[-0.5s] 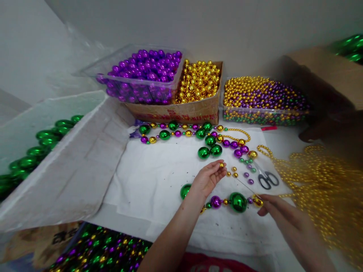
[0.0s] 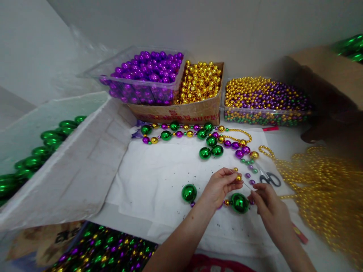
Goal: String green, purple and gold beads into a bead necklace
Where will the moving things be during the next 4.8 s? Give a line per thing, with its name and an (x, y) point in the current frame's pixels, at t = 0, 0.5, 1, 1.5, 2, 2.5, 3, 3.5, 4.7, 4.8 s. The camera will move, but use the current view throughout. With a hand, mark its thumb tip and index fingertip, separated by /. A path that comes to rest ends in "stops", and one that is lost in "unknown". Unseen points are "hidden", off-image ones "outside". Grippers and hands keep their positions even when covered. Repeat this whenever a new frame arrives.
long thin beading needle: (245, 184) (238, 170) (229, 160) (270, 144) (344, 115) (284, 138) (255, 177) (253, 180) stops
small gold bead: (238, 178) (244, 186) (250, 194) stops
medium purple bead: (239, 153) (239, 153) (239, 153) (239, 153) (239, 153) (241, 151) (233, 155) (231, 156) (239, 163) (238, 163)
left hand: (238, 175)/(235, 175) (236, 167)/(235, 169) (227, 157)/(226, 158) (241, 161)/(241, 158) (253, 224)/(253, 203) (243, 155)/(242, 153) (232, 153)/(232, 154) (228, 154)/(227, 154) (237, 163)/(236, 157) (236, 162)/(235, 158)
right hand: (254, 193)/(253, 188) (250, 182)/(247, 177) (253, 180)/(251, 182) (285, 176)/(285, 178) (316, 179)/(325, 178) (292, 177)/(288, 174) (273, 198)/(269, 194) (275, 201)/(270, 197) (269, 202)/(264, 197) (267, 201)/(264, 197)

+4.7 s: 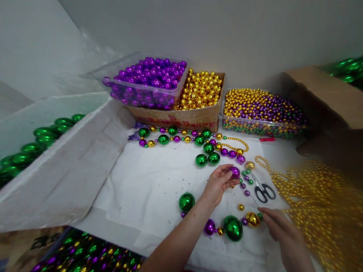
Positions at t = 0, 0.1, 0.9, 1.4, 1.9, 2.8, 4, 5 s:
long thin beading needle: (250, 193) (249, 194) (257, 190) (255, 188) (252, 188) (263, 182) (254, 176) (228, 190)
medium purple bead: (235, 173) (234, 173) (239, 181) (241, 182) (240, 181) (268, 206) (264, 200) (259, 250)
small green bead: hidden hidden hidden hidden hidden hidden (223, 174) (216, 168)
left hand: (233, 173)/(233, 167) (232, 172)/(231, 167) (234, 174)/(237, 178) (237, 173)/(239, 180) (235, 173)/(239, 179) (258, 176)/(264, 178) (222, 174)/(223, 169) (215, 169)/(214, 166)
right hand: (264, 216)/(259, 211) (262, 215)/(259, 210) (275, 206)/(270, 198) (268, 199)/(258, 191) (266, 202)/(254, 192) (263, 193)/(258, 195) (261, 191)/(257, 191) (245, 219)/(239, 213)

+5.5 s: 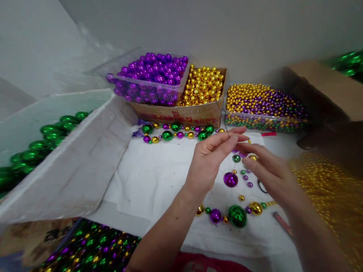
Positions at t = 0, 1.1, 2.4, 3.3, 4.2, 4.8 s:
long thin beading needle: (225, 126) (324, 129) (238, 187) (235, 184) (237, 183) (232, 161)
medium purple bead: (230, 179) (208, 190) stops
medium gold bead: (252, 158) (252, 158) (218, 159) (216, 161) (227, 166) (231, 194)
left hand: (239, 138)/(249, 138) (221, 178)/(221, 182) (216, 158)/(217, 155) (212, 157)/(218, 157) (223, 162)/(224, 158) (234, 162)/(236, 165)
right hand: (242, 157)/(234, 149) (315, 163)/(308, 168) (252, 204)/(245, 201) (253, 208)/(247, 203) (245, 198)/(243, 197) (235, 177)/(231, 174)

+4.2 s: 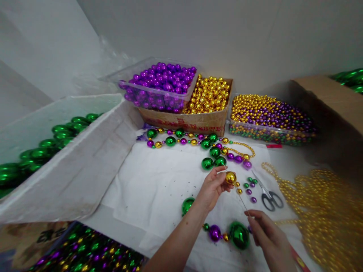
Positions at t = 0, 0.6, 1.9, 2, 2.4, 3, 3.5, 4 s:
long thin beading needle: (240, 198) (236, 174) (270, 192) (272, 195) (255, 195) (251, 203) (247, 199) (237, 180)
medium gold bead: (230, 178) (235, 210) hidden hidden (231, 210) stops
small purple bead: hidden hidden hidden hidden (241, 172) (233, 173) (245, 193) hidden
left hand: (226, 174)/(228, 170) (238, 175)/(240, 178) (255, 186)/(259, 189) (259, 186)/(262, 188) (237, 172)/(238, 168) (232, 174)/(233, 169) (247, 188)/(243, 188) (249, 193)/(248, 192)
right hand: (249, 216)/(246, 215) (239, 192)/(235, 188) (280, 213)/(275, 212) (277, 215)/(273, 212) (274, 223)/(267, 215) (273, 230)/(265, 224) (249, 205)/(252, 202) (254, 202)/(247, 203)

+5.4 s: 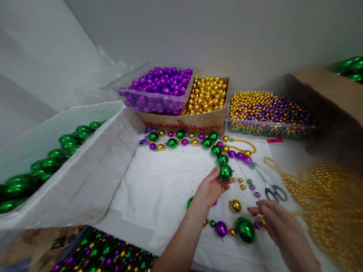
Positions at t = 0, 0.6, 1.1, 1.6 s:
long thin beading needle: (247, 178) (259, 182) (263, 177) (284, 148)
large green bead: (225, 173) (195, 185) (201, 170) (195, 164)
left hand: (220, 169)/(224, 168) (188, 185)/(196, 174) (194, 169)/(202, 161) (188, 162)/(197, 155)
right hand: (263, 206)/(258, 205) (269, 200)/(267, 199) (276, 191)/(275, 190) (299, 180)/(295, 180)

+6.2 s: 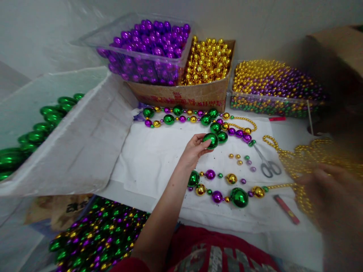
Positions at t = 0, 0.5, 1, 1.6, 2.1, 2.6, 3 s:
long thin beading needle: hidden (252, 159) (255, 152) (241, 166) stops
large green bead: (210, 141) (212, 142) (209, 142) (212, 144) (213, 146) (218, 145) (226, 148)
left hand: (211, 141)/(207, 136) (208, 142)/(209, 139) (205, 138)/(209, 134) (207, 138)/(214, 141) (206, 138)/(216, 143) (212, 141)/(217, 140) (223, 147)/(220, 143)

